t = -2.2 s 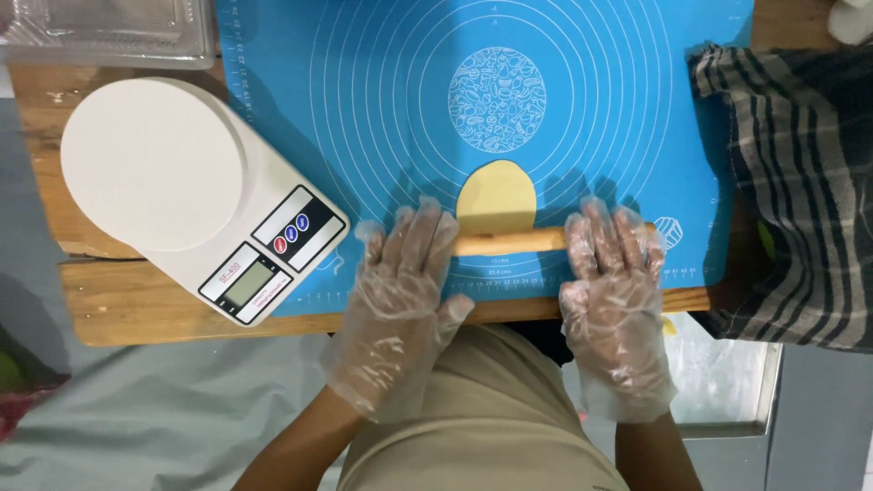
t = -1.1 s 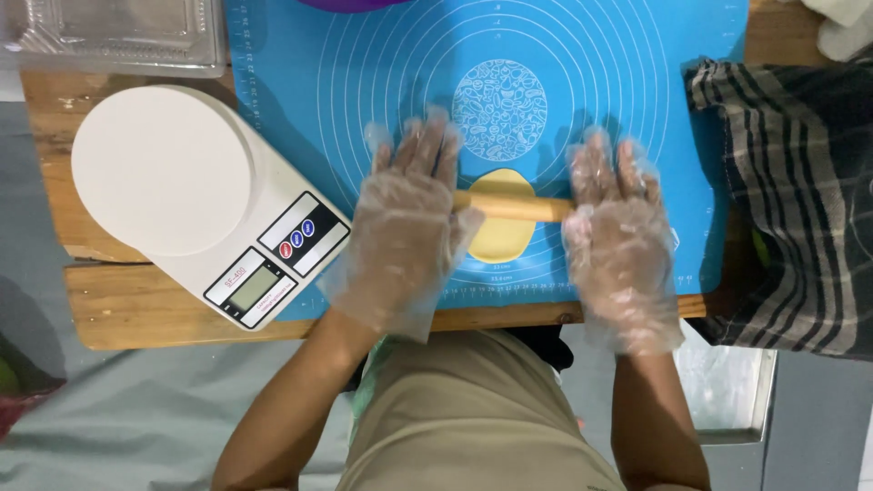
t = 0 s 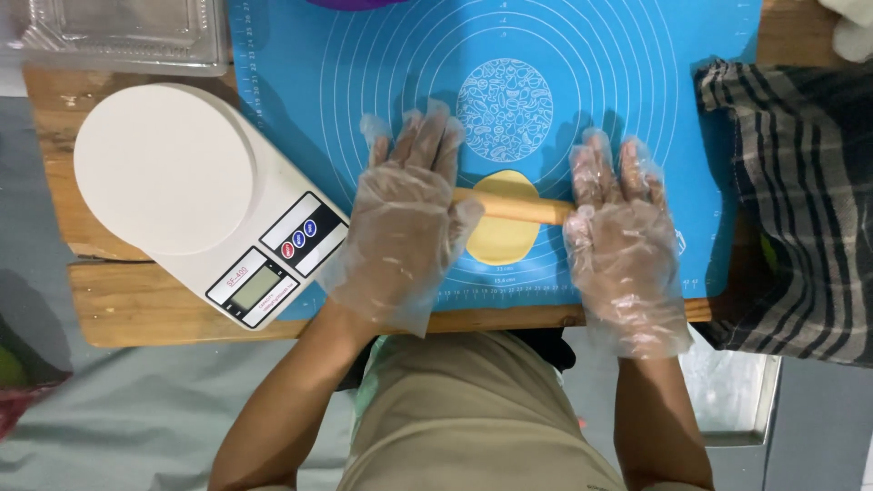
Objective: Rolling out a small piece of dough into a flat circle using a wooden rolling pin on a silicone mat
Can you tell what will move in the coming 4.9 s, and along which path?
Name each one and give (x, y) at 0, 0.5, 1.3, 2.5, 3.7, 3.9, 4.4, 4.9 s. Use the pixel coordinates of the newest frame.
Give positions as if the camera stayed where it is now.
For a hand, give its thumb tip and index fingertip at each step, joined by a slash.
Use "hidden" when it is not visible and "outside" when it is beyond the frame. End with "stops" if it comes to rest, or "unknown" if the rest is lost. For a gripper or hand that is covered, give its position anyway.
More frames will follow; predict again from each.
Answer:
wooden rolling pin: (517, 209) (516, 218) (516, 208) (512, 244) (670, 207) (683, 184) (695, 190) (685, 187)
flat yellow dough piece: (502, 218) (502, 218) (502, 218) (502, 218) (502, 218) (513, 226) (517, 227) (533, 260)
left hand: (478, 200)/(456, 127) (476, 225)/(459, 144) (478, 204)/(453, 118) (469, 287)/(451, 204) (493, 216)/(461, 156) (471, 183)/(507, 176) (476, 123)/(500, 134) (492, 199)/(479, 197)
right hand: (572, 216)/(582, 147) (578, 225)/(581, 160) (580, 203)/(590, 137) (573, 270)/(573, 205) (702, 254)/(713, 230) (704, 236)/(721, 210) (696, 232)/(687, 224) (533, 266)/(536, 249)

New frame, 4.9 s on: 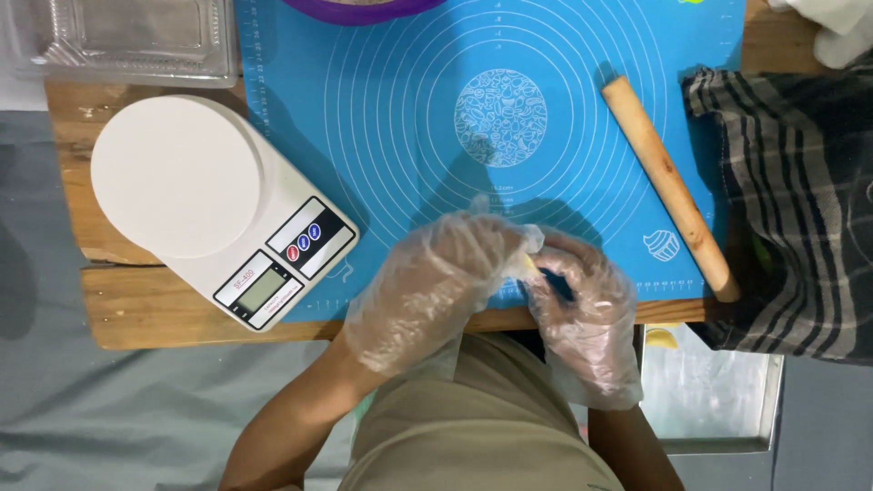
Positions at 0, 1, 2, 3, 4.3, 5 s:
wooden rolling pin: (670, 188) (671, 188) (524, 239) (528, 226) (521, 220) (526, 198)
flat yellow dough piece: (527, 261) (503, 220) stops
left hand: (486, 202)/(473, 200) (530, 339)/(546, 269) (487, 252)/(474, 173) (487, 231)/(481, 154) (480, 232)/(469, 157) (487, 185)/(472, 111)
right hand: (527, 267)/(529, 250) (681, 211)/(702, 190) (566, 252)/(587, 189) (575, 228)/(603, 158) (572, 215)/(588, 144) (581, 165)/(610, 93)

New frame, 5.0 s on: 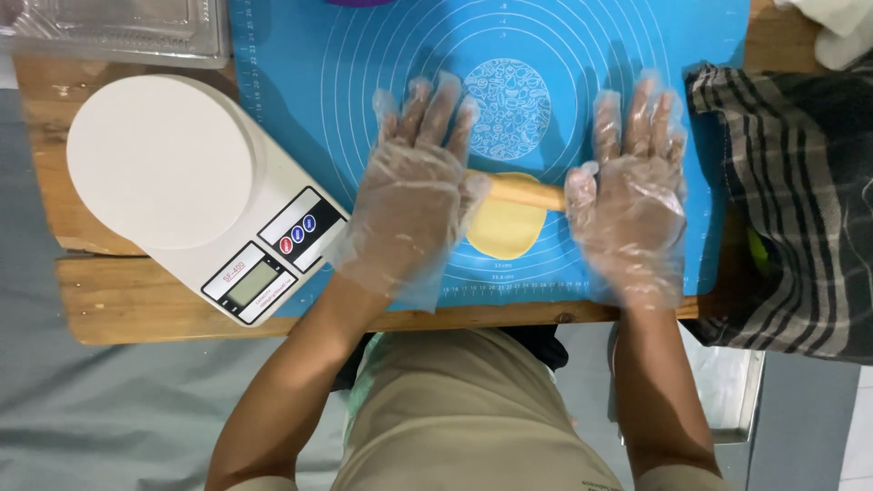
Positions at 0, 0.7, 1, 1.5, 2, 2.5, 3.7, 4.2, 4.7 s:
wooden rolling pin: (527, 194) (514, 244) (512, 246) (512, 236) (513, 221) (525, 184) (517, 200) (510, 239) (511, 238)
left hand: (487, 179)/(473, 102) (466, 290)/(453, 214) (468, 291)/(455, 211) (470, 274)/(460, 196) (476, 236)/(460, 157) (494, 153)/(460, 72) (481, 194)/(460, 107) (472, 284)/(455, 203) (471, 286)/(455, 205)
right hand: (583, 160)/(615, 87) (557, 262)/(574, 193) (569, 264)/(577, 198) (572, 247)/(580, 178) (574, 223)/(586, 153) (582, 150)/(595, 80) (574, 180)/(596, 109) (564, 261)/(574, 192) (565, 258)/(580, 191)

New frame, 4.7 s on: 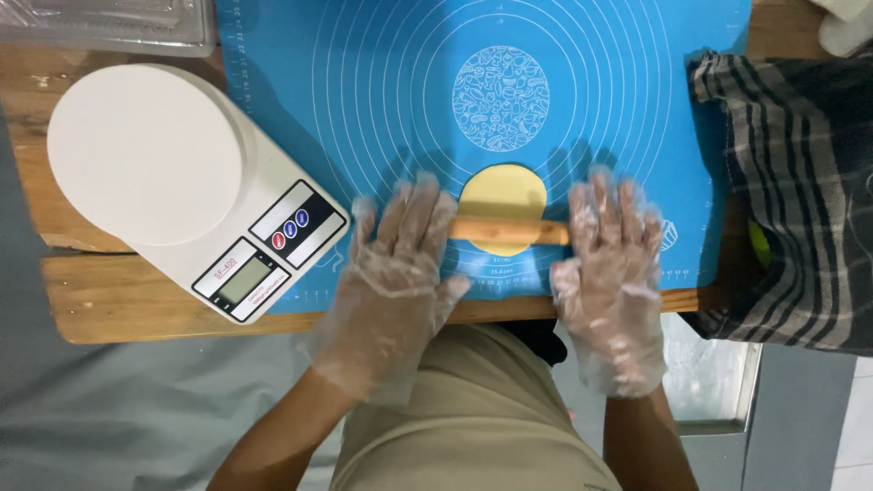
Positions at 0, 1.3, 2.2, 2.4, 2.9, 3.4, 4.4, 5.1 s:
wooden rolling pin: (509, 230) (509, 212) (515, 184) (522, 171) (515, 179) (501, 229) (502, 213) (505, 211)
left hand: (468, 280)/(451, 196) (474, 230)/(453, 147) (483, 173)/(462, 97) (490, 144)/(466, 67) (481, 159)/(455, 77) (466, 267)/(448, 183) (471, 234)/(447, 151) (473, 222)/(450, 141)
right hand: (564, 250)/(579, 181) (569, 226)/(574, 157) (573, 185)/(571, 115) (578, 160)/(580, 92) (570, 176)/(588, 98) (555, 258)/(568, 189) (560, 225)/(569, 156) (566, 222)/(573, 153)

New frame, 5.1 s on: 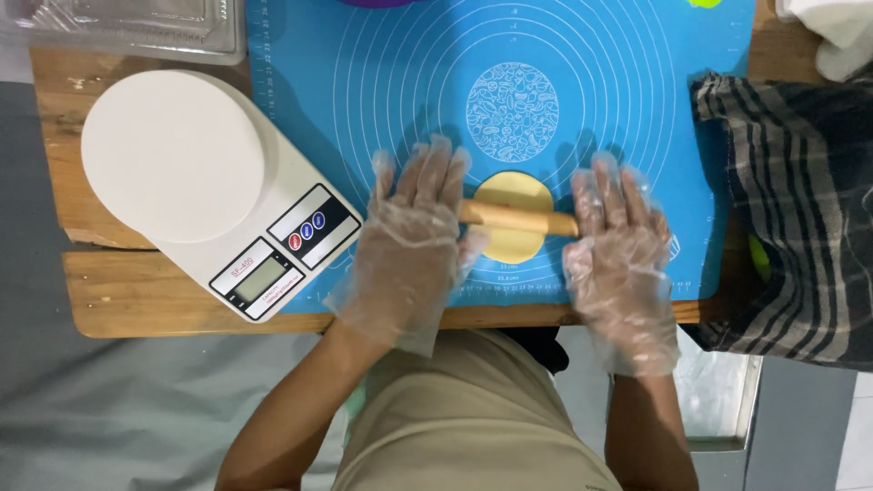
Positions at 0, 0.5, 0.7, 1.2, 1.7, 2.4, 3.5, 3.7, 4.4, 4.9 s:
wooden rolling pin: (518, 220) (533, 179) (529, 183) (516, 231) (512, 265) (712, 201) (710, 205) (710, 205) (699, 202) (537, 248)
flat yellow dough piece: (513, 217) (513, 217) (513, 217) (513, 217) (513, 217) (513, 220) (560, 277) (539, 265) (495, 217) (501, 222)
left hand: (485, 229)/(466, 151) (503, 151)/(470, 69) (498, 154)/(465, 71) (477, 268)/(458, 182) (475, 288)/(444, 224) (534, 181)/(501, 198) (550, 251)/(560, 251) (536, 243)/(550, 225) (525, 324)/(532, 254) (476, 258)/(481, 216)
right hand: (575, 232)/(583, 166) (587, 157)/(594, 90) (584, 160)/(597, 92) (576, 258)/(582, 190) (577, 275)/(565, 253) (722, 255)/(742, 218) (529, 284)/(546, 249) (543, 276)/(559, 254) (691, 228)/(723, 204) (562, 267)/(564, 228)

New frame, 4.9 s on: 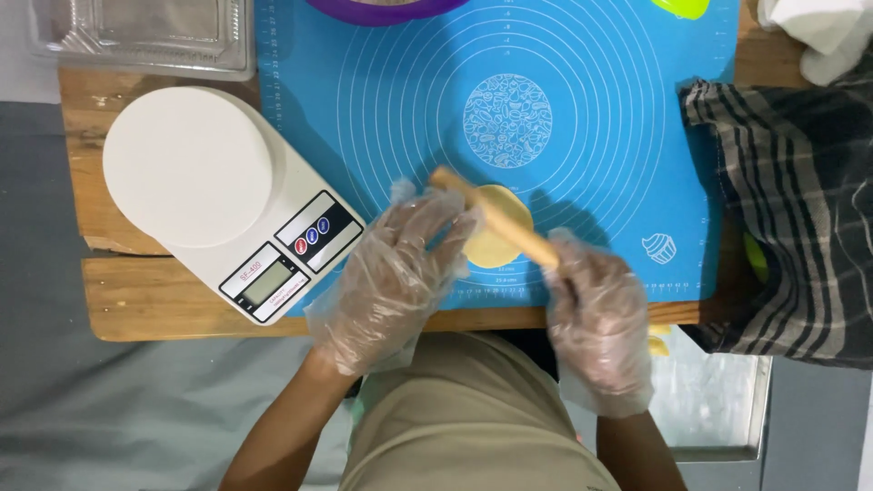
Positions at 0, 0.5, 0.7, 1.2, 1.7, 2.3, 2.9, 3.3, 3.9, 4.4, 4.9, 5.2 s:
wooden rolling pin: (533, 247) (521, 237) (531, 228) (553, 209) (526, 228) (505, 253) (494, 259) (492, 263) (512, 250) (551, 219) (549, 220) (561, 207)
left hand: (474, 257)/(477, 214) (493, 258)/(494, 179) (505, 235)/(510, 157) (535, 177)/(533, 114) (501, 219)/(497, 143) (476, 277)/(466, 199) (468, 287)/(455, 211) (461, 294)/(450, 219) (487, 259)/(480, 175) (537, 174)/(517, 101) (530, 181)/(511, 101) (553, 155)/(525, 67)
right hand: (559, 267)/(559, 228) (541, 276)/(567, 209) (556, 255)/(590, 184) (586, 200)/(625, 140) (545, 261)/(584, 189) (535, 312)/(557, 241) (531, 337)/(540, 255) (542, 331)/(545, 265) (553, 279)/(564, 212) (599, 199)/(616, 131) (593, 201)/(604, 139) (620, 165)/(679, 99)

